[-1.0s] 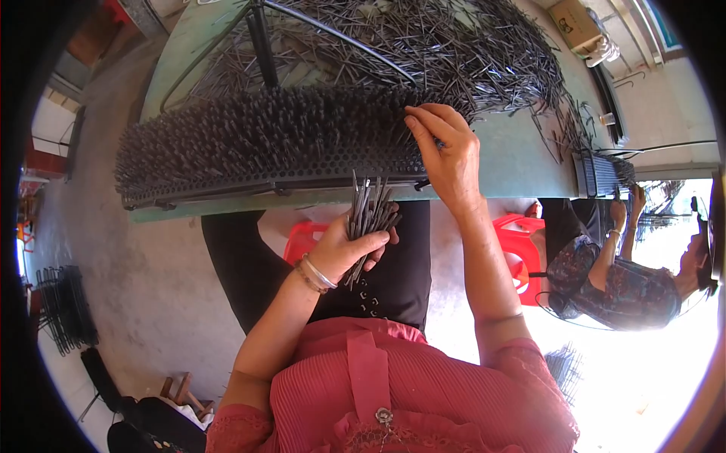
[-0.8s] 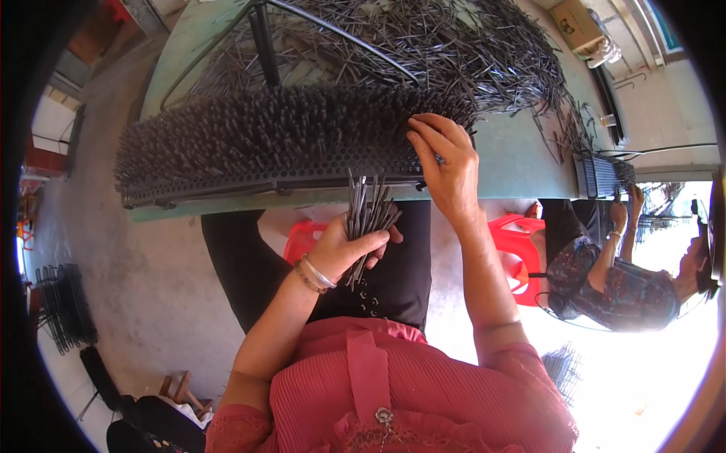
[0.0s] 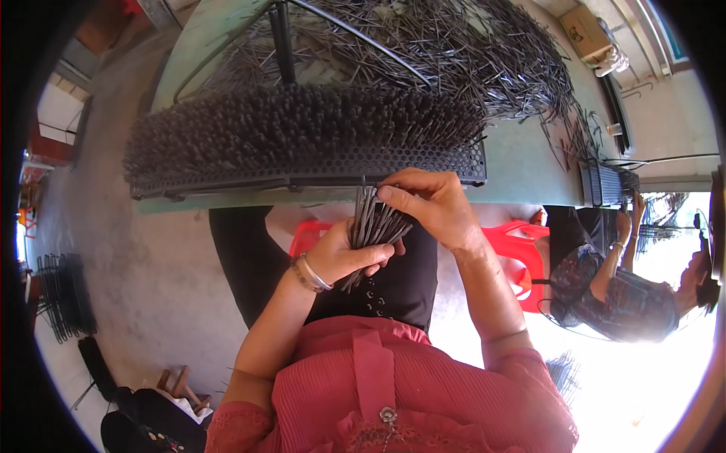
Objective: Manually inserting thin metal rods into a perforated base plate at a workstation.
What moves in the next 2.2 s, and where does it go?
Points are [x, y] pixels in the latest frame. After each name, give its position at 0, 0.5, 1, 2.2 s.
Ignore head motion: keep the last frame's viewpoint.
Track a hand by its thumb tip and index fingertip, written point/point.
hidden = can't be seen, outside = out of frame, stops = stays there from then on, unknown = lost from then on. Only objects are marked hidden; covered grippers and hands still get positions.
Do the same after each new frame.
bundle of thin metal rods: [372, 224] [354, 225] [352, 225] [354, 213]
left hand: [391, 250]/[399, 243] [372, 232]/[382, 220] [374, 233]/[382, 221] [374, 210]/[382, 201]
right hand: [386, 193]/[382, 192] [392, 120]/[390, 108] [368, 136]/[370, 121] [420, 119]/[415, 118]

